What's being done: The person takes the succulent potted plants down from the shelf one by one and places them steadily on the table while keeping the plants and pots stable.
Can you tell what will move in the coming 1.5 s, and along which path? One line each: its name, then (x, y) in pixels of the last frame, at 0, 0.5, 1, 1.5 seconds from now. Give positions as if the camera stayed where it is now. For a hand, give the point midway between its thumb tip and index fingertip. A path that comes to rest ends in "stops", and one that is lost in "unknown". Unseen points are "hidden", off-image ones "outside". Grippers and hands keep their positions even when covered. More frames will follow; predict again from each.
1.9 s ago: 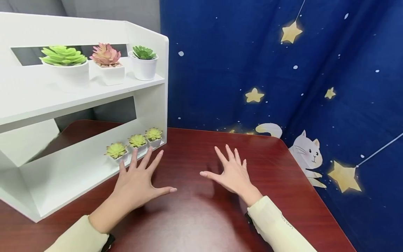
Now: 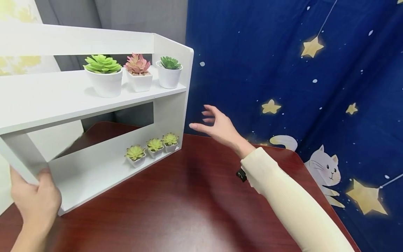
right hand: (194, 114) (179, 91) (175, 76) (165, 68)

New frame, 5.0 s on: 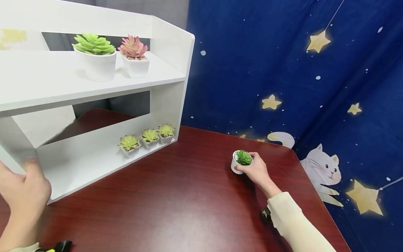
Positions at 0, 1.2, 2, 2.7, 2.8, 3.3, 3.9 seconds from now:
dark green succulent in round white pot: (241, 162) (240, 165) (234, 172) stops
left hand: (3, 146) (8, 149) stops
right hand: (239, 161) (236, 164) (215, 140) (182, 113) (178, 107) (159, 76) (142, 61)

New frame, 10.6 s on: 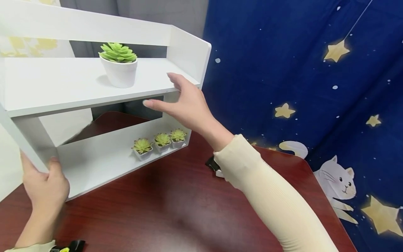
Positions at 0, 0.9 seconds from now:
right hand: (154, 86) (117, 63)

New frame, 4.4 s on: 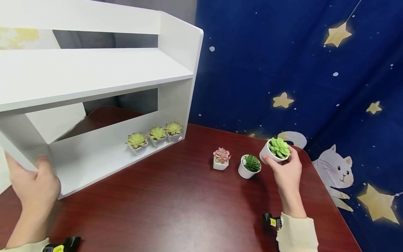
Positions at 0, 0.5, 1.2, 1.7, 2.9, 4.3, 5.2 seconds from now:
bright green succulent in round white pot: (275, 151) (279, 159) (274, 166) (272, 168) stops
right hand: (270, 150) (276, 157) (271, 166) (268, 169) (272, 167) (194, 143) (172, 137)

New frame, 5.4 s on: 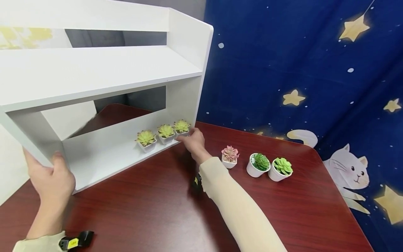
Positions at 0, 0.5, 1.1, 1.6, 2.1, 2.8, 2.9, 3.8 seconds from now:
yellow-green succulent in small square white pot: (182, 129) (182, 129) (182, 129) (184, 130) (187, 134) (204, 143) (207, 146) (240, 168)
right hand: (179, 133) (177, 132) (177, 132) (179, 131) (182, 136) (198, 146) (201, 148) (233, 170)

